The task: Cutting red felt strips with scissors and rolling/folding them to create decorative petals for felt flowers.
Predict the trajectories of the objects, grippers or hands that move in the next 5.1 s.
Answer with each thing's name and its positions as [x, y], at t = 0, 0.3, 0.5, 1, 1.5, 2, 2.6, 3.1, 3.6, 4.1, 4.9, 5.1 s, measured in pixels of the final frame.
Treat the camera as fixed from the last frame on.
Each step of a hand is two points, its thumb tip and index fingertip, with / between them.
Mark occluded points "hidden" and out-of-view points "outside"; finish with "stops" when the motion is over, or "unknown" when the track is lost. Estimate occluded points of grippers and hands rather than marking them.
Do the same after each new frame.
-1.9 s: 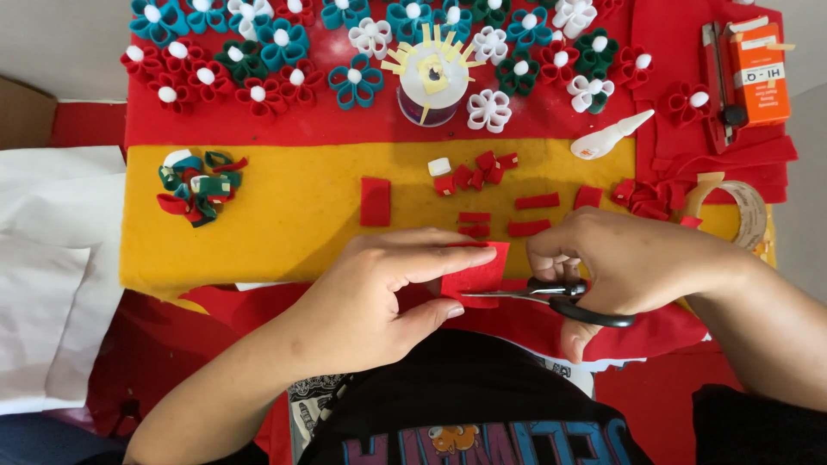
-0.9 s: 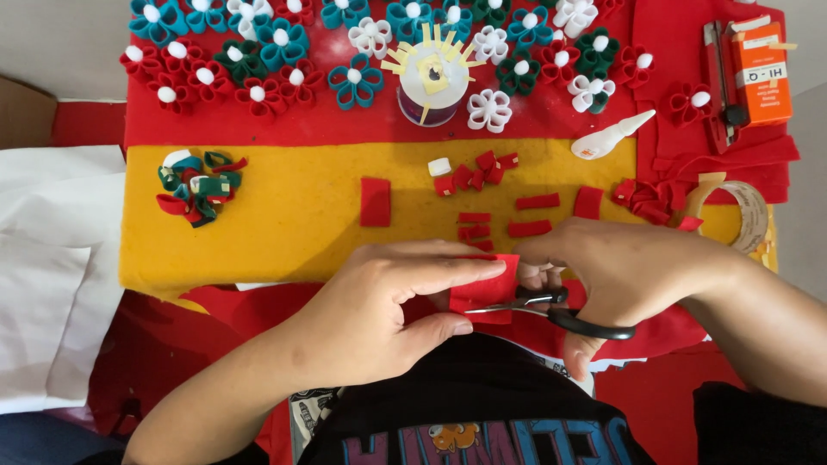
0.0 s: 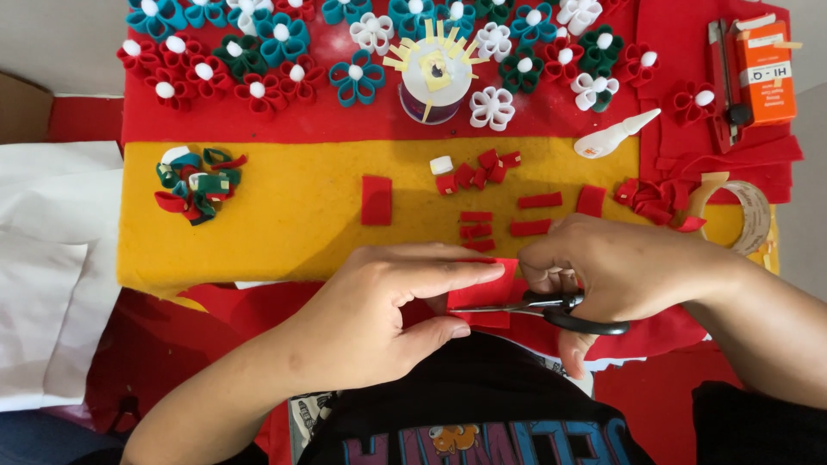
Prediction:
black-handled scissors: [540, 307] [540, 311] [537, 312] [529, 308] [564, 235] [518, 236] [586, 213] [552, 236] [564, 317] [547, 318] [553, 314] [553, 316]
red felt piece: [482, 292] [485, 294] [483, 295] [478, 291] [438, 234] [463, 224] [431, 219] [447, 244] [474, 287] [478, 300] stops
narrow red felt strip: hidden hidden hidden hidden [437, 281] [463, 276] [583, 255] [531, 255] stops
left hand: [469, 329]/[503, 270] [476, 334]/[506, 270] [473, 335]/[505, 271] [465, 333]/[495, 268] [431, 288]/[446, 218] [456, 278]/[472, 210] [421, 241]/[437, 211] [442, 267]/[456, 237] [457, 306]/[491, 279] [463, 318]/[501, 286] stops
right hand: [565, 386]/[577, 298] [568, 393]/[561, 301] [568, 396]/[557, 303] [546, 380]/[570, 305] [549, 287]/[552, 247] [491, 279]/[499, 243] [562, 231]/[586, 220] [567, 241]/[578, 243] [584, 388]/[564, 313] [561, 391]/[543, 314] [557, 381]/[592, 304] [560, 384]/[591, 306]

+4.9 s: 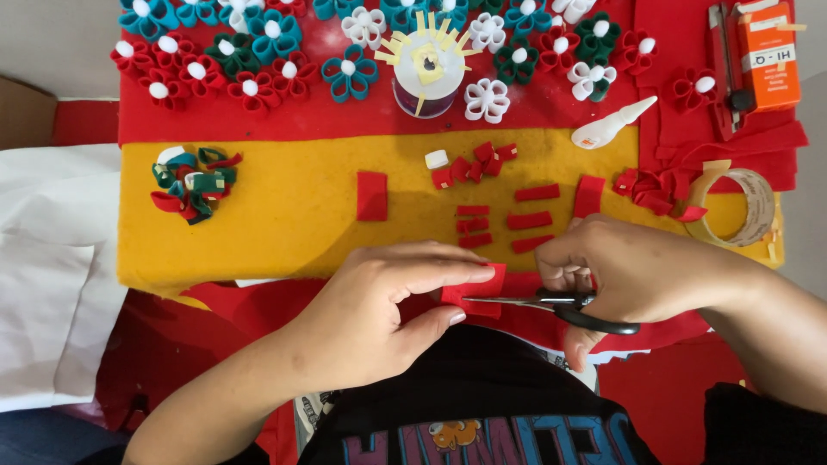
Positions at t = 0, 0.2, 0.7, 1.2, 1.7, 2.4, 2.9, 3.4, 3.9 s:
black-handled scissors: [553, 305] [553, 307] [547, 321] [539, 321] [533, 326] [531, 321] [531, 318] [526, 317] [525, 243]
red felt piece: [474, 289] [473, 292] [480, 305] [469, 308] [469, 315] [468, 310] [474, 310] [472, 304] [452, 243]
left hand: [464, 308]/[498, 274] [464, 312]/[496, 276] [467, 329]/[499, 291] [459, 333]/[490, 294] [461, 344]/[490, 299] [460, 344]/[483, 295] [465, 341]/[483, 304] [462, 342]/[483, 294] [449, 302]/[459, 242]
right hand: [557, 373]/[592, 294] [560, 376]/[591, 296] [578, 394]/[555, 312] [563, 391]/[566, 304] [565, 402]/[550, 311] [556, 403]/[550, 308] [556, 400]/[555, 307] [542, 389]/[566, 305] [498, 296]/[497, 248]

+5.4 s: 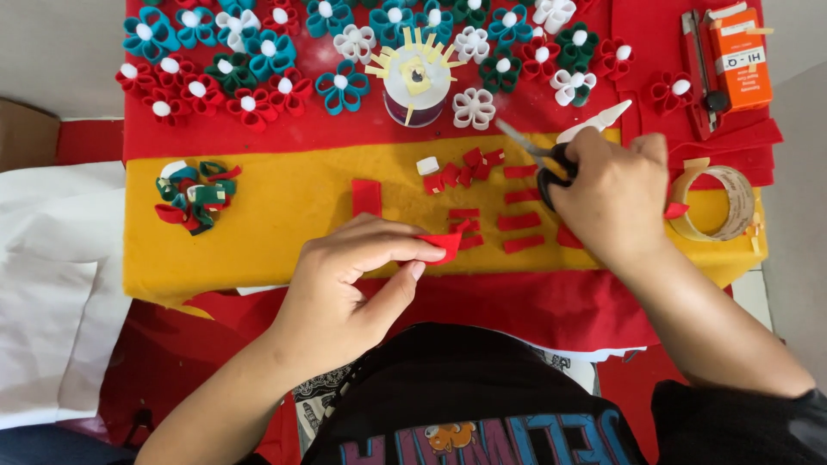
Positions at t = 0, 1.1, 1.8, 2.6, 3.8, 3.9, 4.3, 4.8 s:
black-handled scissors: [543, 161] [547, 299] [553, 280] [525, 215] [494, 219] [490, 224] [495, 245] [485, 247]
red felt piece: [441, 247] [456, 286] [454, 300] [425, 249] [432, 235] [426, 237] [420, 266] [427, 269]
left hand: [422, 266]/[442, 257] [438, 300]/[479, 289] [432, 317]/[456, 285] [395, 266]/[425, 248] [417, 264]/[400, 223] [415, 264]/[408, 247] [416, 265]/[413, 277] [422, 271]/[421, 276]
right hand: [564, 169]/[577, 161] [563, 366]/[549, 293] [561, 336]/[559, 279] [498, 228]/[528, 203] [449, 238]/[474, 219] [444, 241]/[469, 228] [440, 259]/[471, 237] [437, 275]/[463, 245]

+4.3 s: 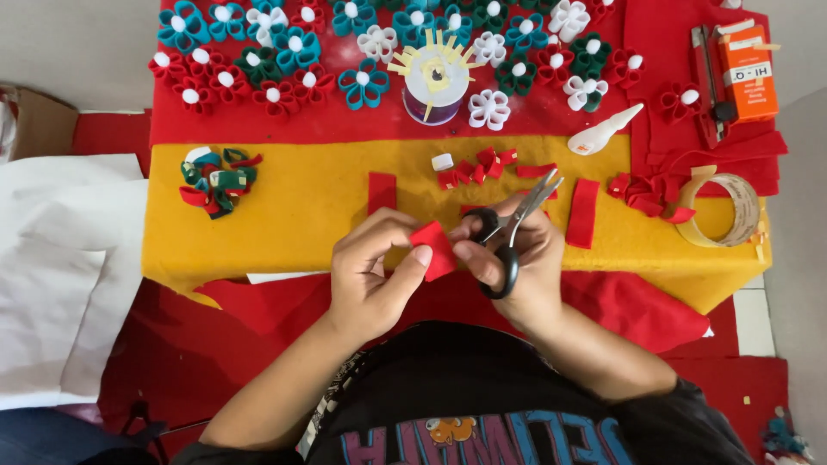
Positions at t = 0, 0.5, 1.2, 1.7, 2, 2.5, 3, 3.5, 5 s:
black-handled scissors: [507, 232] [497, 235] [486, 255] [472, 288] [470, 286] [473, 283] [477, 281] [473, 283] [473, 292]
red felt piece: [433, 249] [440, 252] [415, 217] [447, 229] [444, 225] [450, 226] [454, 226] [456, 233] [443, 252]
left hand: [430, 246]/[427, 258] [436, 251]/[435, 257] [418, 234]/[415, 255] [450, 243]/[442, 263] [450, 243]/[437, 267] [445, 241]/[448, 263] [451, 243]/[451, 257] [449, 261]/[453, 215] [447, 262]/[461, 236]
right hand: [453, 244]/[483, 225] [449, 260]/[475, 232] [457, 304]/[457, 249] [443, 344]/[426, 269] [446, 341]/[435, 273] [447, 339]/[435, 273] [463, 332]/[441, 283] [459, 337]/[456, 286] [489, 335]/[477, 307]

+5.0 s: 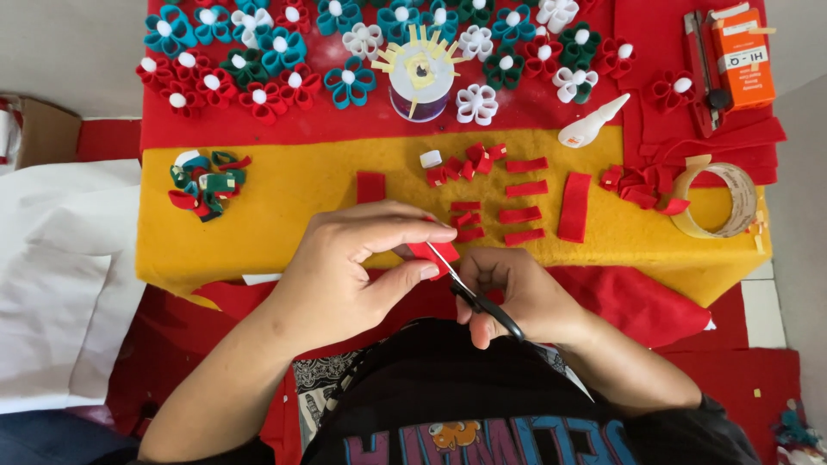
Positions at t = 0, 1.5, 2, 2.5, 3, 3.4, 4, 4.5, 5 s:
black-handled scissors: [468, 292] [463, 286] [464, 289] [462, 287] [459, 293] [455, 293] [741, 239] [785, 223] [757, 208]
red felt piece: [434, 253] [433, 253] [433, 261] [430, 256] [422, 264] [419, 270] [419, 212] [402, 216] [393, 212]
left hand: [439, 263]/[452, 236] [445, 280]/[450, 232] [441, 276]/[453, 249] [440, 281]/[456, 226] [436, 289]/[458, 228] [431, 294]/[451, 227] [430, 221]/[419, 177] [416, 230]/[410, 176] [403, 223]/[387, 160]
right hand: [483, 336]/[473, 307] [467, 329]/[464, 301] [458, 330]/[473, 295] [447, 331]/[473, 299] [448, 338]/[476, 303] [466, 353]/[456, 301] [678, 264]/[751, 235] [719, 233]/[772, 244] [720, 225]/[778, 230]

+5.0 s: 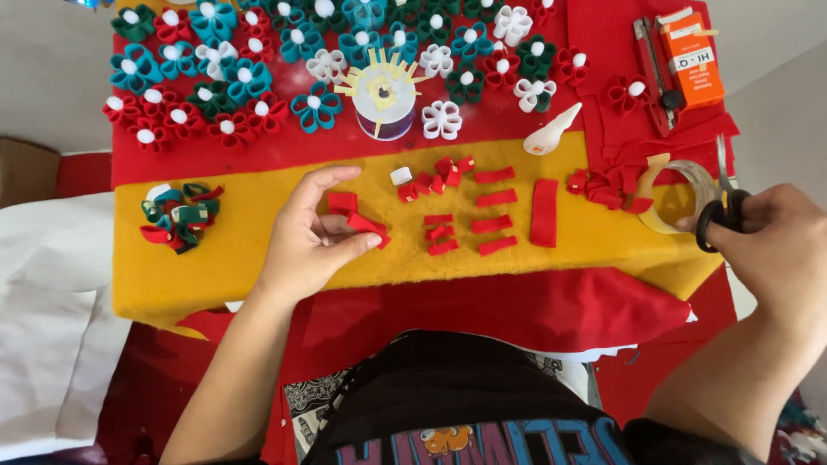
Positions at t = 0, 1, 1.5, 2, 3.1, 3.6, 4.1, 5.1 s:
black-handled scissors: [724, 200] [687, 193] stops
red felt piece: [368, 229] [376, 222] [391, 228] [391, 235] [409, 263] [407, 281] [406, 286] [383, 196]
narrow red felt strip: [349, 224] [341, 241] hidden hidden [332, 266] stops
left hand: [378, 239]/[358, 178] [375, 222]/[373, 205] [392, 231]/[385, 216] [396, 239]/[380, 229] [402, 261]/[404, 258] [403, 276]/[406, 286] [400, 283]/[403, 292] [375, 200]/[376, 196]
right hand: [691, 218]/[746, 220] [693, 203]/[710, 181] [432, 242]/[432, 225] [418, 225]/[419, 234] [426, 273]/[420, 266] [411, 281]/[410, 276] [407, 289]/[408, 280] [409, 130]/[412, 124]

